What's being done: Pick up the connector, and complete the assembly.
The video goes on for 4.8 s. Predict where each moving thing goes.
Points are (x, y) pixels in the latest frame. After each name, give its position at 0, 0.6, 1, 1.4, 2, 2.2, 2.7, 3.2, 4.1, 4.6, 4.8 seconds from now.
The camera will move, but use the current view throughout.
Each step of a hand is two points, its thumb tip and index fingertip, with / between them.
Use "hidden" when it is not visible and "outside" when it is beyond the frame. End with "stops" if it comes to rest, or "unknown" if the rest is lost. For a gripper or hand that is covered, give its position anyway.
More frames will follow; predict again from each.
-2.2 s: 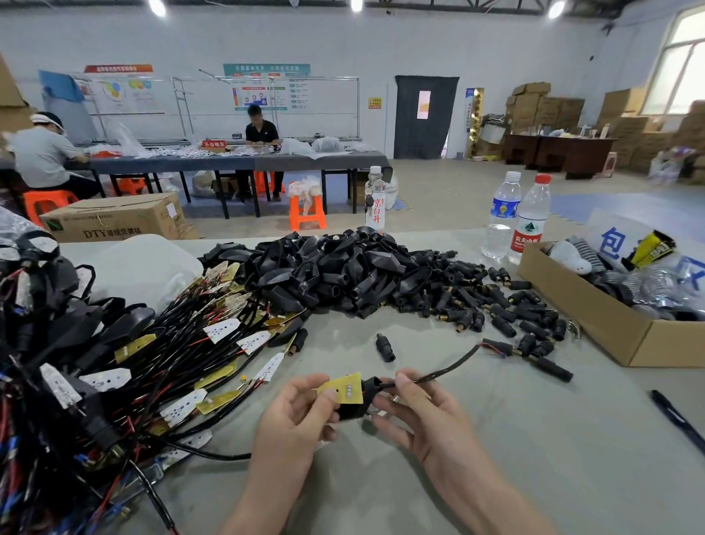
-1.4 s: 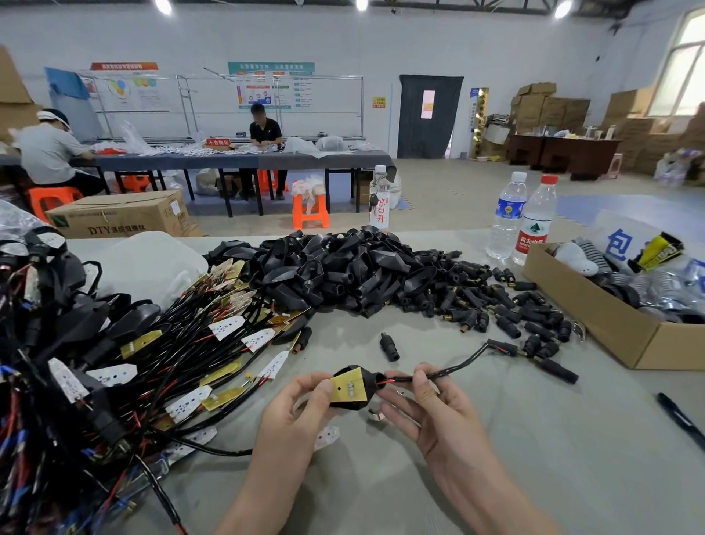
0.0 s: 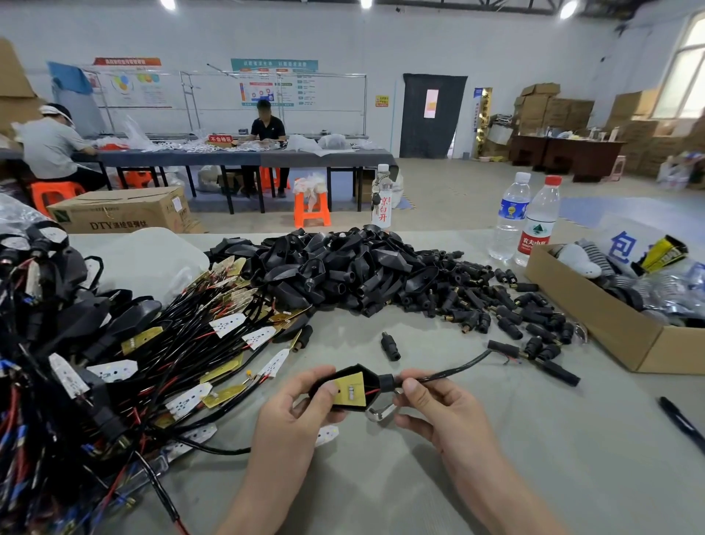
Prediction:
cable with black housing and yellow board: (351, 388) (348, 388) (321, 378) (285, 416) (237, 389) (229, 383) (222, 378) (226, 382) (232, 385) stops
black cylindrical connector: (390, 346) (390, 346) (390, 346) (390, 346) (390, 346) (390, 346) (390, 346) (429, 383) (418, 383) (398, 390) (396, 392)
left hand: (332, 389)/(336, 373) (328, 387)/(333, 372) (297, 376)/(308, 363) (289, 380)/(294, 366) (347, 402)/(352, 404) (344, 401)/(344, 417) (335, 385)/(324, 400) (340, 400)/(325, 414) (338, 387)/(321, 406) (327, 382)/(316, 397) (324, 380)/(313, 393)
right hand: (405, 386)/(395, 376) (417, 374)/(396, 376) (426, 366)/(408, 357) (413, 376)/(402, 369) (388, 398)/(376, 398) (409, 371)/(392, 364) (392, 354)/(392, 356) (427, 378)/(416, 379) (414, 380)/(411, 374) (398, 389)/(391, 380) (395, 394)/(388, 381)

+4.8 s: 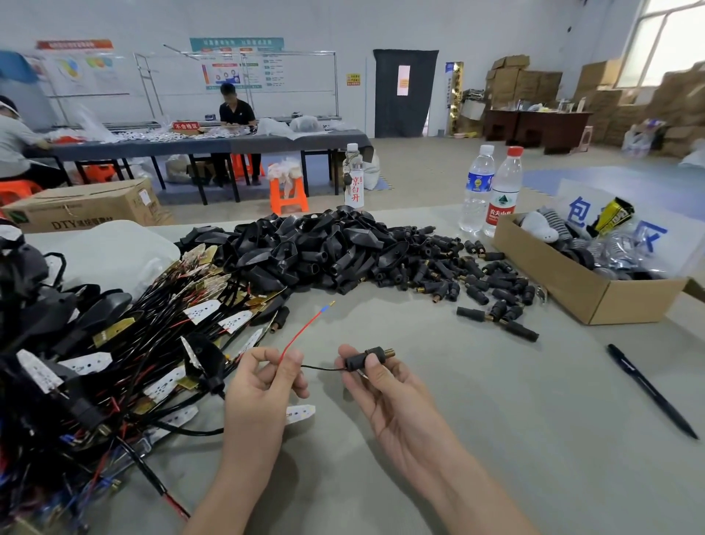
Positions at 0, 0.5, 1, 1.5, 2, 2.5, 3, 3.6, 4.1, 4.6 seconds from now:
cable with black housing and yellow board: (205, 361) (203, 356) (201, 357) (200, 357) (204, 368) (207, 376) (205, 375) (205, 375) (209, 373) (214, 377)
black cylindrical connector: (366, 359) (361, 359) (351, 365) (343, 374) (367, 370) (371, 367) (357, 370) (356, 365) (355, 365) (391, 354)
left hand: (296, 353)/(287, 366) (288, 348)/(283, 360) (310, 359)/(316, 368) (300, 355)/(321, 347) (311, 376)/(313, 395) (318, 381)/(334, 402) (338, 373)/(330, 394) (333, 364)/(336, 376) (331, 373)/(335, 369) (334, 385)/(328, 384)
right hand: (364, 359)/(358, 350) (356, 366)/(351, 349) (350, 374)/(359, 358) (362, 357)/(336, 357) (385, 353)/(359, 345) (390, 352)/(362, 345) (377, 350)/(350, 347) (375, 347)/(346, 346) (381, 345)/(349, 345) (417, 330)/(394, 328)

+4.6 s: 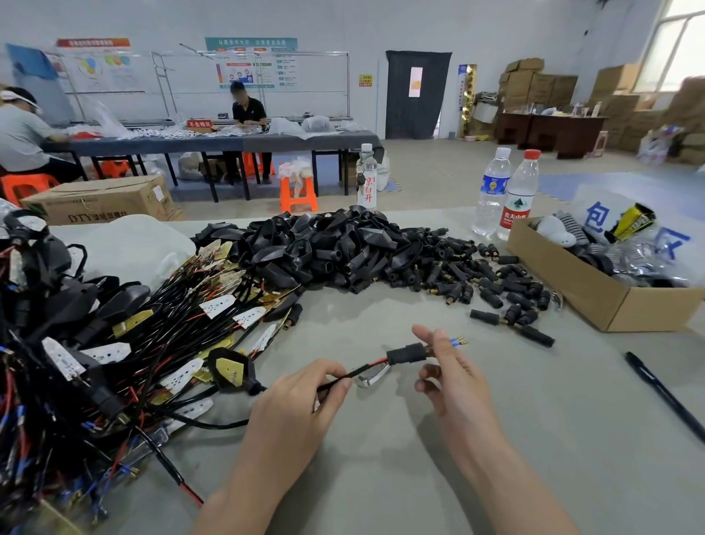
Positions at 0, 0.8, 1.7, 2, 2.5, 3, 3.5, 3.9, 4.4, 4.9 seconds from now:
cable with black housing and yellow board: (232, 371) (247, 375) (261, 371) (256, 376) (274, 383) (287, 385) (316, 389) stops
black cylindrical connector: (408, 354) (406, 350) (398, 358) (398, 358) (390, 360) (368, 369) (382, 367) (383, 367) (377, 367) (358, 375)
left hand: (350, 383)/(343, 382) (349, 380)/(349, 375) (330, 369)/(335, 374) (335, 370)/(334, 374) (336, 377)/(337, 374) (341, 376)/(339, 375) (342, 384)/(342, 383) (342, 384)/(342, 382) (345, 384)/(343, 372) (346, 391)/(342, 379)
right hand: (433, 331)/(410, 329) (425, 338)/(409, 339) (414, 339)/(395, 349) (414, 337)/(391, 356) (420, 340)/(393, 349) (386, 351)/(376, 351) (422, 341)/(413, 357) (432, 336)/(420, 351) (434, 334)/(422, 353) (442, 332)/(431, 348)

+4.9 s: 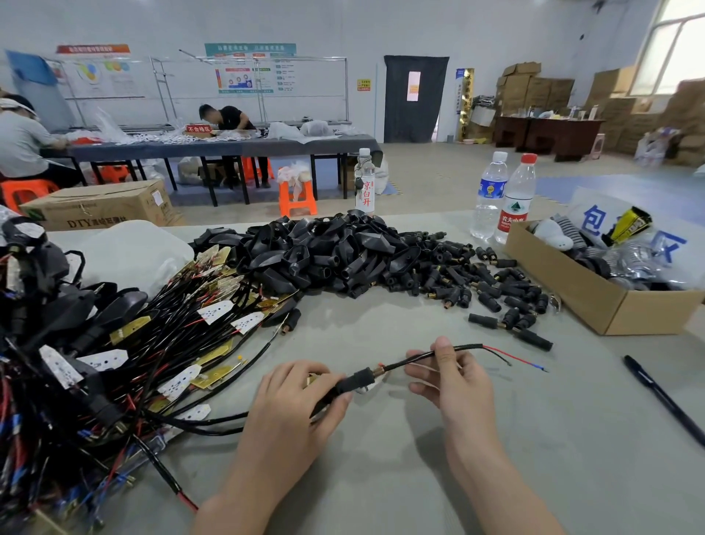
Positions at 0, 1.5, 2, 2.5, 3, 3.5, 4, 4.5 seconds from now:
black cylindrical connector: (356, 381) (362, 378) (363, 381) (362, 381) (367, 385) (359, 392) (351, 393) (346, 391)
right hand: (439, 337)/(429, 353) (379, 371)/(377, 367) (382, 368)/(380, 369) (379, 367)/(379, 376) (380, 362)/(381, 387) (371, 367)/(371, 393) stops

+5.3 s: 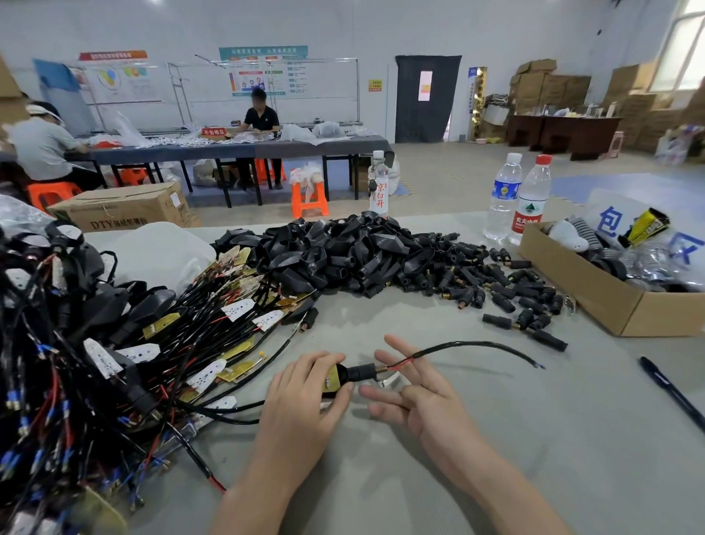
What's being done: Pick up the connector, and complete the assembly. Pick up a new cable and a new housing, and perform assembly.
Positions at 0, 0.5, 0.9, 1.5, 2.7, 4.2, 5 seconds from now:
cable with black housing and yellow board: (332, 378) (183, 307) outside outside outside stops
black cylindrical connector: (360, 373) (214, 314) outside outside outside stops
cable with white board and red and black leads: hidden hidden hidden hidden (211, 377) (292, 358) (298, 359)
left hand: (347, 385)/(343, 360) (179, 323)/(195, 293) outside/(13, 170) outside (207, 377)/(204, 366) (234, 339)/(243, 334) (314, 348)/(328, 358)
right hand: (398, 398)/(377, 344) (236, 388)/(225, 340) (194, 368)/(157, 333) (215, 360)/(192, 340) (349, 332)/(335, 316) (368, 338)/(368, 319) (378, 345)/(362, 343)

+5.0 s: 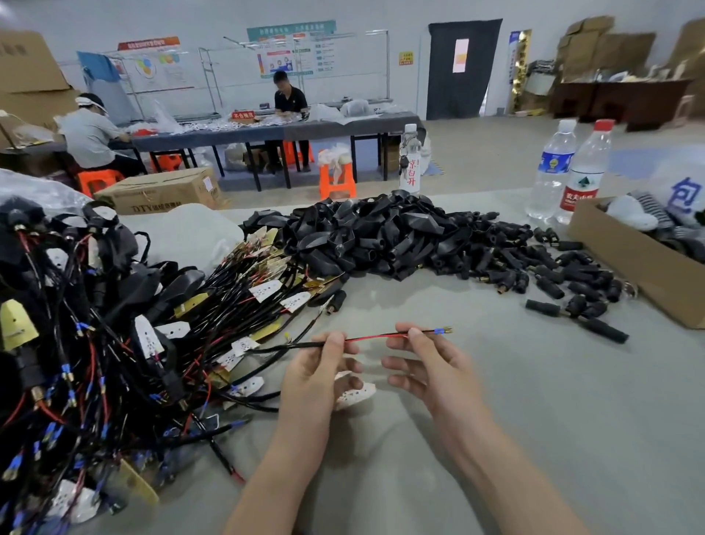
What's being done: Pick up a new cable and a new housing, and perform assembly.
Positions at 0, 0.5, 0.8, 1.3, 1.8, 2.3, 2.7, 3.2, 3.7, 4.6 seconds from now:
cable with white board and red and black leads: (325, 343) (326, 344) (312, 342) (303, 341) (312, 342) (336, 351) (339, 347) (347, 353) (344, 351) (341, 352)
black plastic housing shell: hidden hidden hidden (399, 248) (393, 274) (464, 328) (467, 313) (425, 326) (422, 328) (423, 334)
left hand: (342, 333)/(357, 344) (346, 336)/(354, 336) (338, 332)/(344, 328) (328, 331)/(338, 324) (335, 335)/(343, 328) (361, 350)/(368, 346) (358, 341)/(365, 341) (368, 352)/(375, 346) (364, 348)/(374, 349) (363, 348)/(369, 347)
right hand: (410, 331)/(393, 328) (431, 318)/(417, 307) (422, 268)/(421, 249) (389, 259)/(398, 248) (426, 291)/(412, 282) (490, 343)/(469, 327) (489, 332)/(495, 310) (455, 348)/(461, 321) (454, 351)/(456, 322) (456, 358)/(453, 334)

